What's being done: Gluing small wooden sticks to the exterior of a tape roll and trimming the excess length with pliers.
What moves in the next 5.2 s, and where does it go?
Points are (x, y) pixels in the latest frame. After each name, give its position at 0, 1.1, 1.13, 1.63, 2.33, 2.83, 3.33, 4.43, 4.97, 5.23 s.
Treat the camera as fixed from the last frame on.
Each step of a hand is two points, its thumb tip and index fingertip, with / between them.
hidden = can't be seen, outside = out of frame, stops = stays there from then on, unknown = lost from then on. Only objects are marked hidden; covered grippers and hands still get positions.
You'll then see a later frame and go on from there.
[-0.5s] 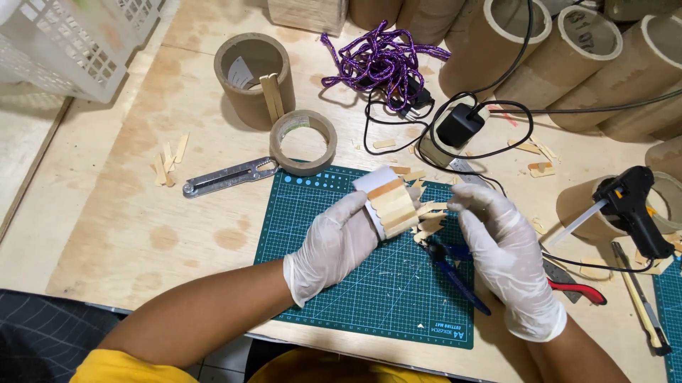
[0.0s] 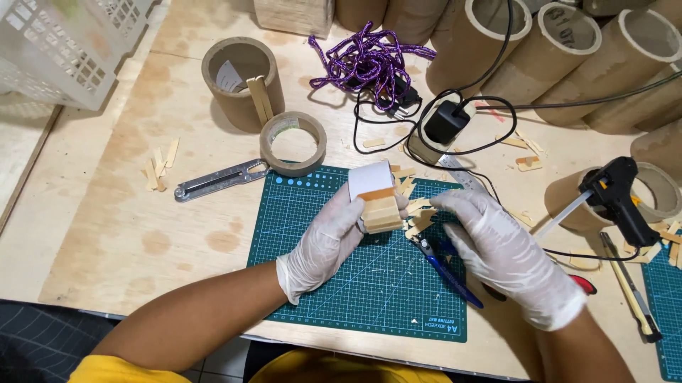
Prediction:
white tape roll with wooden sticks glued on: (375, 196) (361, 183) (362, 182) (376, 192) stops
black hot glue gun: (618, 196) (618, 196) (618, 196) (615, 186) (600, 250) (443, 284) stops
left hand: (361, 200)/(386, 171) (352, 196)/(359, 153) (352, 196)/(359, 153) (375, 225)/(381, 183) (377, 233)/(358, 197) (384, 243)/(356, 218) (386, 242)/(371, 205) (383, 248)/(360, 219) stops
right hand: (450, 227)/(434, 203) (596, 219)/(586, 179) (603, 223)/(601, 175) (612, 210)/(631, 181) (554, 292)/(545, 255) (412, 301)/(424, 257) (428, 303)/(448, 274) (431, 268)/(417, 265) (439, 277)/(429, 266) (419, 284)/(412, 283)

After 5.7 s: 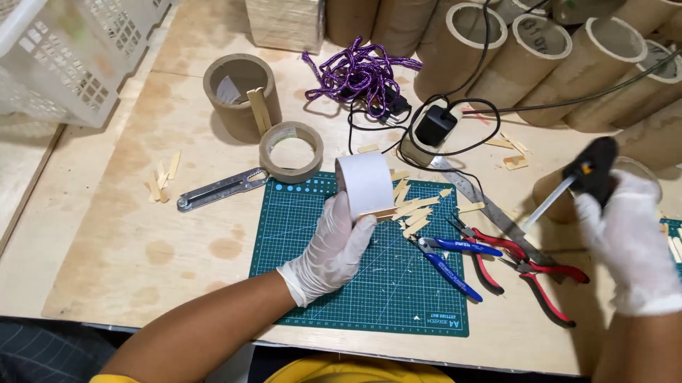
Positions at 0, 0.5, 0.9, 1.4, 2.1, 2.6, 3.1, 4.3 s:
white tape roll with wooden sticks glued on: (365, 186) (363, 184) (366, 188) (379, 203) (385, 206) (387, 209) (386, 211) (391, 207)
small wooden stick: (471, 207) (471, 207) (450, 211) (415, 218) (391, 227) (390, 228) (391, 228) (397, 222)
left hand: (373, 215)/(379, 195) (366, 214)/(368, 179) (380, 221)/(359, 178) (381, 235)/(383, 196) (387, 244)/(379, 208) (387, 248)/(377, 211) (389, 241)/(379, 194) (391, 230)/(396, 200)
right hand: (577, 197)/(591, 185) (520, 218)/(497, 192) (462, 206)/(442, 189) (434, 224)/(434, 207) (412, 231)/(410, 222) (412, 234)/(403, 227) (412, 233)/(402, 226) (416, 233)/(417, 204)

